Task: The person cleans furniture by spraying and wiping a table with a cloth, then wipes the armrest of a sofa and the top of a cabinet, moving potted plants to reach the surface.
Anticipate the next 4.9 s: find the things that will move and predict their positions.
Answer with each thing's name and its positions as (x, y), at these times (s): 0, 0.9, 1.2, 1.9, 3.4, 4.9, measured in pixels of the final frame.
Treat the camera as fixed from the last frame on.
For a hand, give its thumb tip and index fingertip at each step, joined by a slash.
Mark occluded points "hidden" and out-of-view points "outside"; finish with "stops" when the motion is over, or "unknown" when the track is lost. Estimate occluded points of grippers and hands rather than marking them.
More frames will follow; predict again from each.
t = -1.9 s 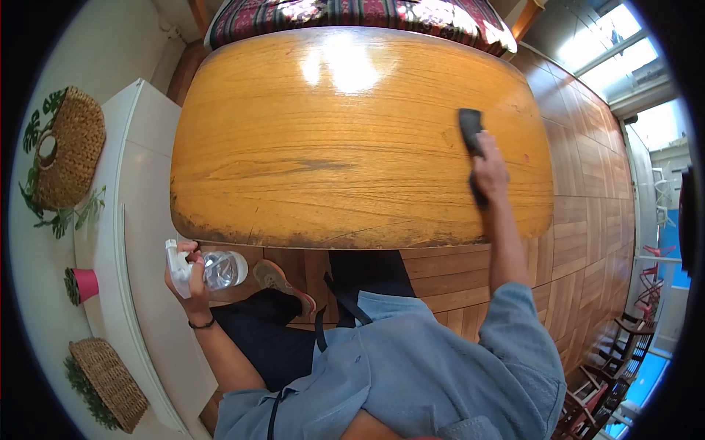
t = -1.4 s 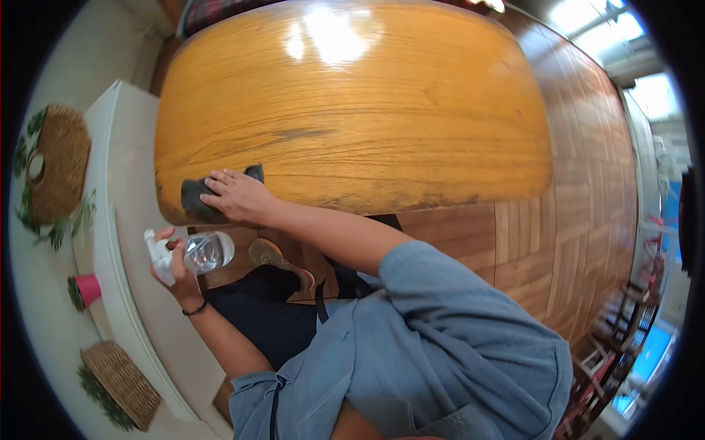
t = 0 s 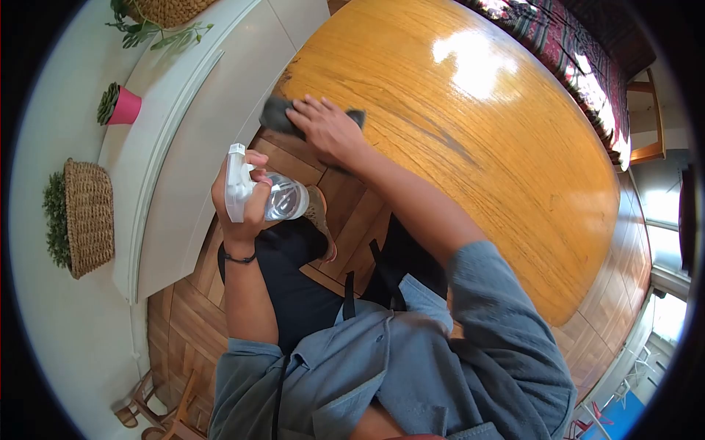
dark gray cleaning cloth: (289, 118) (576, 302) (574, 288) (348, 100) (415, 143) (577, 311)
clear spray bottle: (270, 195) (291, 195) (281, 192) (270, 193) (276, 189) (291, 195)
left hand: (262, 182)/(260, 163) (280, 179)/(283, 157) (268, 176)/(272, 156) (256, 176)/(257, 156) (265, 172)/(265, 152) (287, 169)/(288, 140)
right hand: (303, 132)/(292, 110) (571, 312)/(584, 302) (567, 299)/(581, 288) (360, 122)/(357, 98) (420, 177)/(423, 145) (570, 319)/(586, 310)

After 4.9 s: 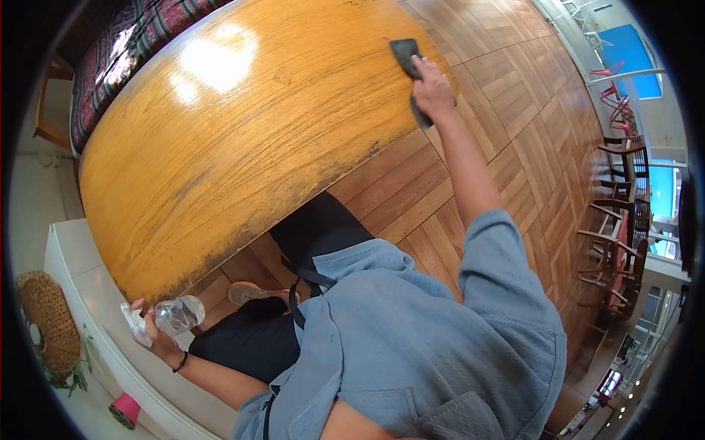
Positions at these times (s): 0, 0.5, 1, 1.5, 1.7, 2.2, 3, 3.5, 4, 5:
dark gray cleaning cloth: (412, 68) (406, 53) (214, 116) (118, 244) (111, 248) (143, 180) (404, 34) (342, 27) (156, 121) (116, 153)
clear spray bottle: (167, 317) (170, 322) (168, 331) (164, 334) (163, 335) (163, 326) (171, 320) (172, 328) (169, 334) (155, 325)
left hand: (149, 312)/(135, 303) (153, 319)/(140, 309) (155, 331)/(147, 322) (159, 331)/(150, 323) (157, 331)/(149, 324) (154, 324)/(145, 317) (153, 315)/(146, 307) (156, 325)/(149, 318) (161, 333)/(151, 326) (148, 323)/(141, 317)
right hand: (418, 79)/(416, 56) (408, 58)/(406, 38) (230, 126)/(213, 108) (125, 244)/(115, 240) (116, 248)/(109, 245) (156, 181)/(143, 172) (410, 41)/(408, 25) (346, 33)/(342, 17) (169, 127)/(157, 116) (122, 155)/(118, 145)

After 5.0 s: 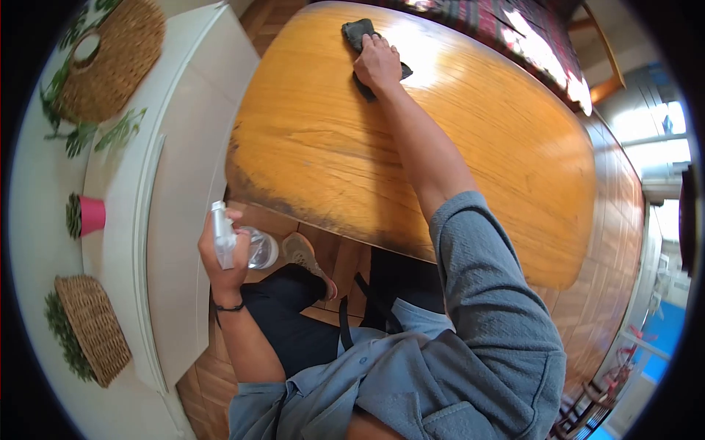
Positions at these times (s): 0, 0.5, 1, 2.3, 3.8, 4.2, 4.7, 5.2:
dark gray cleaning cloth: (359, 40) (552, 129) (593, 197) (411, 19) (576, 359) (573, 420) (627, 360) (641, 312)
clear spray bottle: (248, 244) (269, 247) (273, 247) (240, 239) hidden hidden hidden hidden
left hand: (240, 233)/(236, 218) (255, 228)/(255, 213) (256, 230)/(251, 215) (226, 241)/(217, 225) unknown
right hand: (363, 50)/(367, 37) (554, 137)/(558, 127) (591, 203)/(597, 197) (411, 29)/(413, 16) (584, 359)/(580, 345) (583, 414)/(582, 405) (633, 356)/(631, 350) (645, 307)/(641, 305)

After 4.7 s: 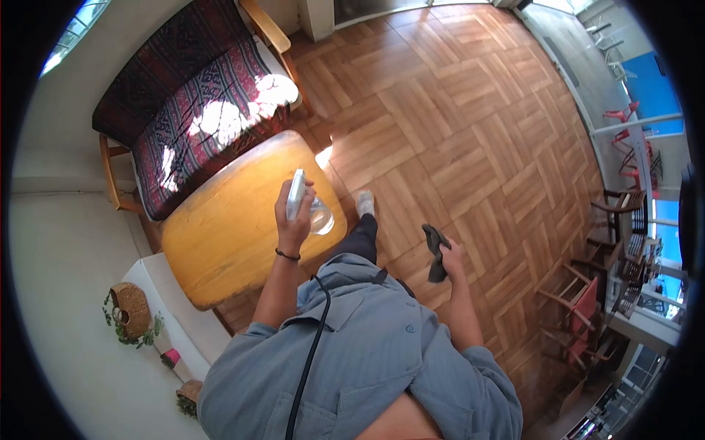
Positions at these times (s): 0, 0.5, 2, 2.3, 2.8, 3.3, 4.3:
dark gray cleaning cloth: (435, 252) (463, 179) outside outside outside (264, 36) outside
clear spray bottle: (311, 210) (314, 82) outside (258, 4) (270, 9) (293, 34) (261, 15)
left hand: (310, 190)/(309, 185) (313, 66)/(307, 67) outside (259, 4)/(255, 4) (269, 10)/(262, 13) (294, 35)/(285, 39) (261, 15)/(254, 19)
right hand: (441, 245)/(441, 238) (465, 171)/(463, 170) outside outside (247, 5)/(239, 2) (276, 37)/(263, 37) outside

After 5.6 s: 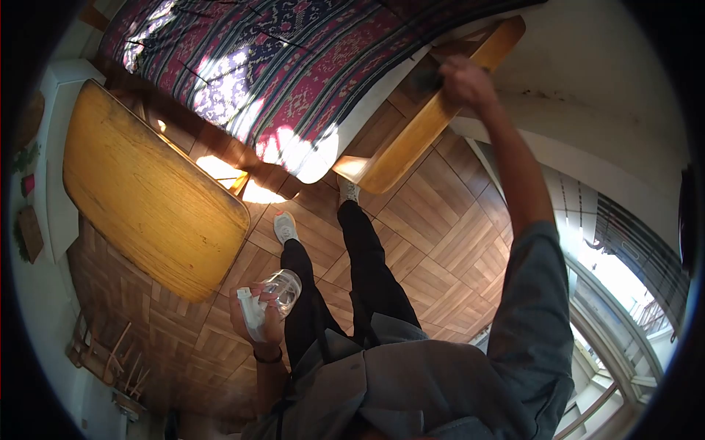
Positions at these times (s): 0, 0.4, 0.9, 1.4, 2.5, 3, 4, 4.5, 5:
dark gray cleaning cloth: (427, 79) (471, 34) (394, 175) (377, 157) (352, 186) (363, 168) (393, 174) (367, 202) (322, 168)
clear spray bottle: (272, 299) (310, 268) (267, 319) (252, 319) (303, 287) (306, 301) (310, 272) (306, 258) (301, 246)
left hand: (269, 304)/(255, 291) (304, 276)/(292, 262) (264, 325)/(253, 312) (249, 324)/(240, 315) (296, 290)/(291, 285) (299, 303)/(296, 300) (304, 273)/(297, 267) (298, 259)/(295, 250) (294, 250)/(290, 241)
right hand: (447, 77)/(445, 71) (485, 31)/(480, 27) (357, 178)/(357, 176) (335, 176)/(340, 169) (336, 186)/(355, 178) (337, 172)/(354, 159) (399, 178)/(395, 147) (355, 196)/(395, 190) (310, 164)/(317, 156)

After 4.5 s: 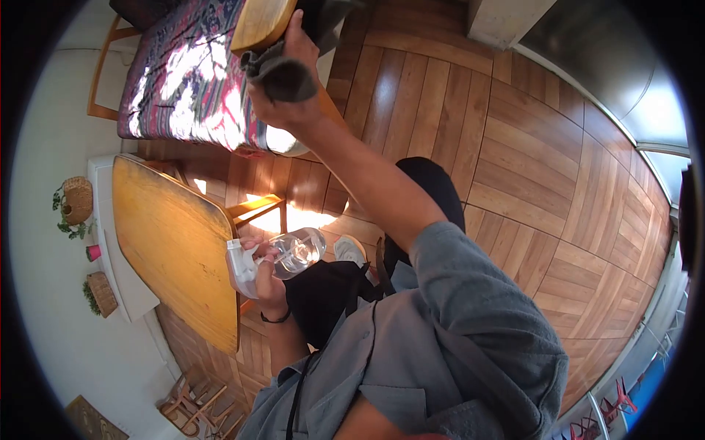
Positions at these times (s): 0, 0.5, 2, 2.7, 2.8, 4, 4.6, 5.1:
dark gray cleaning cloth: (281, 75) (355, 156) (353, 140) (296, 76) (274, 56) outside outside (342, 141)
clear spray bottle: (282, 256) (286, 243) (285, 238) (267, 249) (269, 249) (260, 251) (235, 244) (98, 414)
left hand: (265, 258)/(249, 240) (272, 250)/(259, 234) (271, 244)/(260, 224) (253, 257)/(239, 233) (254, 255)/(240, 234) (253, 250)/(242, 232) (238, 238)/(226, 224) (94, 410)/(83, 395)
right hand: (252, 77)/(292, 16) (337, 155)/(342, 143) (357, 135)/(348, 133) (273, 85)/(296, 60) (259, 67)/(285, 35) outside outside (316, 92)/(327, 66)

